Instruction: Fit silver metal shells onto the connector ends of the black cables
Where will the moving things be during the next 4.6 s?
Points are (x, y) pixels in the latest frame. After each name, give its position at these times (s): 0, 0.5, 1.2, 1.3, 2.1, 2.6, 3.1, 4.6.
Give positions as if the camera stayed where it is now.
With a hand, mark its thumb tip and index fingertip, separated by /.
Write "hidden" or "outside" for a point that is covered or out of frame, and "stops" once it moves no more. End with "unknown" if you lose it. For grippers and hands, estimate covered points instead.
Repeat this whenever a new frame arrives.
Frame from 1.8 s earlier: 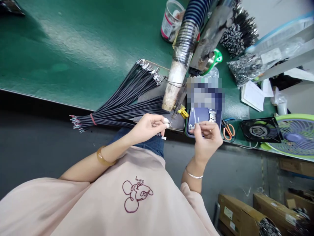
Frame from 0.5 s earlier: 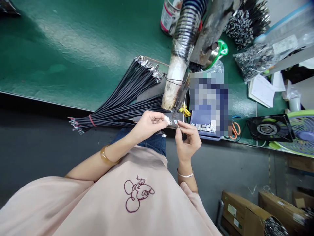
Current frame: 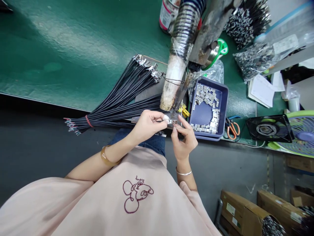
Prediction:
thin solder wire: (182, 109) (183, 108) (182, 107) (183, 107) (184, 119) (179, 121) (185, 111) (208, 138)
black cable: (158, 120) (159, 118) (159, 120) (159, 120) (156, 127) (158, 128) (157, 122) (161, 136)
silver metal connector shell: (175, 121) (173, 120) (173, 121) (173, 121) (171, 127) (173, 129) (173, 120) (173, 138)
left hand: (168, 123)/(167, 127) (168, 122)/(169, 123) (168, 122)/(166, 126) (168, 123)/(167, 127) (166, 130)/(165, 134) (168, 130)/(164, 137) (169, 123)/(167, 127) (166, 138)/(165, 142)
right hand: (173, 130)/(173, 129) (173, 128)/(172, 127) (172, 128)/(172, 127) (173, 128)/(173, 128) (170, 132)/(171, 130) (182, 130)/(182, 132) (174, 127)/(174, 128) (213, 149)/(212, 150)

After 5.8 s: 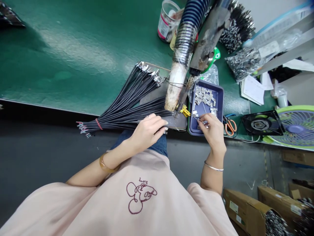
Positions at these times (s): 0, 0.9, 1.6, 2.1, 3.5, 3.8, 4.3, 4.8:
thin solder wire: (204, 108) (185, 113) (188, 115) (185, 113) (186, 108) stops
black cable: hidden (163, 126) (169, 129) (162, 125) (164, 120) stops
silver metal connector shell: (198, 119) (176, 122) (176, 126) (182, 121) (176, 119) (176, 118) (176, 120) (176, 123)
left hand: (166, 127)/(167, 127) (174, 127)/(172, 132) (174, 131)/(173, 133) (174, 126)/(172, 129) (172, 122)/(172, 125) (172, 121)/(172, 124) (172, 122)/(172, 126) (173, 125)/(171, 129)
right hand: (200, 121)/(199, 124) (178, 126)/(177, 126) (178, 130)/(176, 131) (185, 130)/(182, 126) (178, 125)/(177, 126) (176, 125)/(176, 124) (177, 124)/(176, 123) (176, 128)/(177, 128)

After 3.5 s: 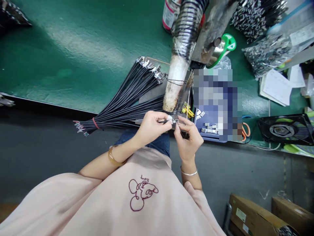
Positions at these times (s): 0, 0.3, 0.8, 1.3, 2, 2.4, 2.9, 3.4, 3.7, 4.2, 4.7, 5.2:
thin solder wire: (188, 109) (186, 107) (186, 108) (187, 109) (188, 119) (180, 120) (185, 110) (187, 107) (187, 108) (210, 110) (211, 104) (187, 116)
black cable: (162, 121) (162, 120) (163, 121) (162, 123) (159, 128) (160, 131) (160, 123) (160, 119) (161, 123) (159, 133) hidden hidden
silver metal connector shell: (176, 121) (175, 120) (176, 121) (176, 124) (176, 129) (174, 132) (176, 122) (176, 120) (176, 122) (170, 131) hidden hidden
left hand: (171, 124)/(172, 127) (171, 122)/(172, 125) (171, 124)/(171, 127) (172, 127)/(170, 131) (170, 129)/(163, 140) (171, 135)/(170, 137) (172, 126)/(172, 129) (173, 121)/(173, 124) (173, 124)/(173, 129) (167, 131)/(170, 133) (166, 124)/(169, 125) (170, 125)/(170, 130)
right hand: (178, 127)/(176, 128) (175, 127)/(174, 127) (176, 126)/(176, 125) (176, 131)/(176, 131) (174, 133)/(176, 130) (176, 132)/(176, 134) (178, 130)/(177, 130) (176, 127)/(176, 128) (181, 130)/(181, 131) (202, 123)/(203, 127) (202, 119)/(200, 121) (195, 129)/(196, 132)

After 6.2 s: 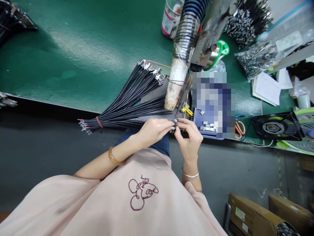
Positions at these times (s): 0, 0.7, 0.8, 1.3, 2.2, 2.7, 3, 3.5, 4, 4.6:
black cable: (169, 127) (163, 122) (163, 121) (163, 118) (164, 119) (164, 120) (164, 122) (162, 125) (161, 124) (162, 126)
silver metal connector shell: (176, 121) (177, 123) (178, 121) (177, 119) (176, 119) (176, 120) (176, 122) (177, 128) (177, 124) (177, 125)
left hand: (172, 127)/(174, 127) (172, 125)/(170, 129) (171, 124)/(170, 128) (171, 122)/(172, 126) (172, 121)/(172, 124) (172, 122)/(173, 125) (173, 124)/(172, 128) (171, 128)/(167, 135) (171, 125)/(165, 136) (173, 129)/(171, 132)
right hand: (178, 127)/(175, 127) (180, 129)/(181, 128) (180, 128)/(181, 127) (178, 128)/(177, 127) (177, 126)/(176, 127) (176, 126)/(176, 126) (177, 127)/(177, 127) (181, 125)/(182, 126) (175, 127)/(174, 127) (180, 127)/(180, 128)

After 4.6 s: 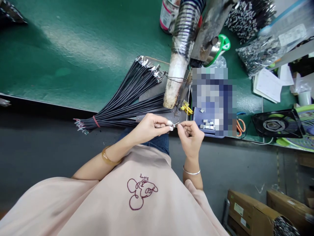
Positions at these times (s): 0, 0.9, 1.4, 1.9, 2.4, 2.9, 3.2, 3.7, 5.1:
thin solder wire: (187, 113) (188, 104) (188, 104) (189, 107) (177, 128) (156, 124) (169, 126) (170, 127) (202, 105)
black cable: (161, 125) (162, 120) (162, 119) (162, 120) (152, 126) (152, 137) hidden hidden hidden
silver metal connector shell: (177, 124) (176, 117) (175, 119) (175, 120) (169, 133) hidden hidden hidden hidden
left hand: (172, 128)/(171, 130) (171, 119)/(170, 123) (170, 120)/(169, 123) (170, 120)/(168, 124) (166, 131)/(161, 134) (156, 137)/(163, 136) (154, 136)/(166, 126) (153, 129)/(155, 127) (171, 124)/(165, 135)
right hand: (179, 126)/(179, 127) (176, 124)/(175, 125) (175, 126)/(175, 127) (175, 128)/(174, 130) (169, 137)/(168, 138) (169, 131)/(169, 133) (183, 128)/(183, 130) (183, 132)/(183, 134) (200, 112)/(202, 115)

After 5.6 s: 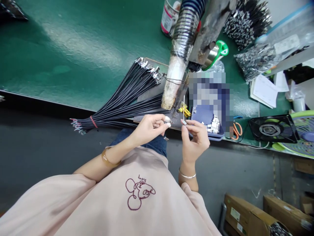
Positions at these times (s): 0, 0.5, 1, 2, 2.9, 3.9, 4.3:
thin solder wire: (184, 111) (183, 113) (184, 113) (187, 109) (187, 109) (185, 119) (191, 117)
black cable: (158, 125) (162, 126) (158, 122) (160, 118) (161, 120) (157, 124) (158, 124)
silver metal connector shell: (184, 122) (173, 122) (176, 122) (174, 119) (173, 121) (173, 125) (174, 125)
left hand: (170, 126)/(170, 127) (170, 128)/(170, 130) (170, 125)/(167, 130) (170, 119)/(168, 124) (169, 123)/(169, 127) (168, 126)/(161, 137) (169, 126)/(169, 128)
right hand: (183, 126)/(183, 127) (174, 127)/(173, 126) (178, 131)/(176, 128) (175, 126)/(174, 127) (174, 128)/(174, 127) (171, 130)/(171, 128) (191, 130)/(193, 124)

